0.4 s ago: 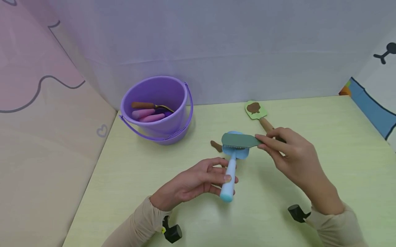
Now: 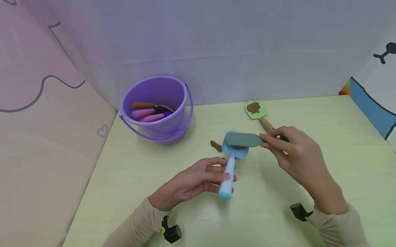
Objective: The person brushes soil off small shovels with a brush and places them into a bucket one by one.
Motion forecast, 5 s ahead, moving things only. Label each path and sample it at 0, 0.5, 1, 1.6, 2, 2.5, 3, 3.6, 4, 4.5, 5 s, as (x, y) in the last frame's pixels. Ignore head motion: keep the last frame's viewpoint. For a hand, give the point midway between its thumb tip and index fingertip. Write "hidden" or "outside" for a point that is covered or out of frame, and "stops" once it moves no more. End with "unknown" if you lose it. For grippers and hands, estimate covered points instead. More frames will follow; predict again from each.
dark green brush: (255, 140) (265, 136) (271, 132) (255, 140) (258, 138) (262, 134) (264, 129) (258, 137) (259, 139) (262, 134) (270, 126)
right hand: (261, 143) (272, 139) (278, 134) (262, 141) (263, 140) (267, 137) (271, 134) (265, 138) (266, 140) (270, 135) (275, 128)

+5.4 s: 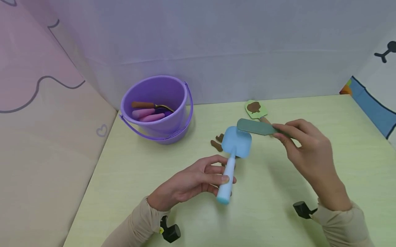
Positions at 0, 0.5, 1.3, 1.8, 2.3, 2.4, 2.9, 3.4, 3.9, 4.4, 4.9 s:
dark green brush: (267, 129) (265, 132) (257, 136) (263, 135) (269, 133) (269, 132) (267, 133) (264, 137) stops
right hand: (273, 131) (271, 136) (263, 138) (268, 138) (275, 136) (275, 135) (273, 136) (269, 138) (265, 139) stops

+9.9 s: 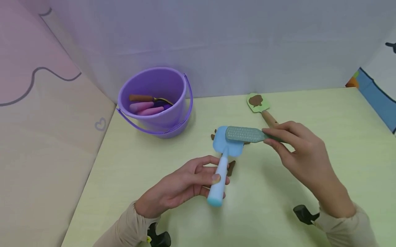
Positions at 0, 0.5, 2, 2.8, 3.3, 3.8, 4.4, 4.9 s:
dark green brush: (257, 135) (265, 132) (271, 131) (261, 138) (245, 149) (246, 147) (249, 142) (239, 151)
left hand: (223, 172) (223, 176) (216, 174) (214, 174) (211, 172) (209, 172) (210, 172) (213, 172)
right hand: (265, 137) (269, 134) (276, 135) (267, 142) (251, 153) (251, 151) (252, 145) (242, 153)

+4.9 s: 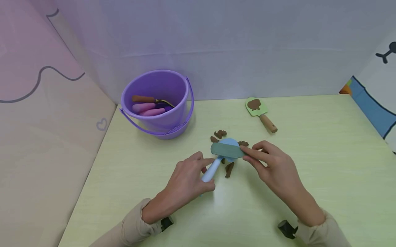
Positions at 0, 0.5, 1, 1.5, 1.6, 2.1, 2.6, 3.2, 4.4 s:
dark green brush: (238, 152) (243, 148) (244, 147) (245, 143) (244, 145) (243, 148) (246, 145) stops
right hand: (241, 153) (245, 151) (247, 150) (249, 148) (248, 150) (247, 151) (249, 149) stops

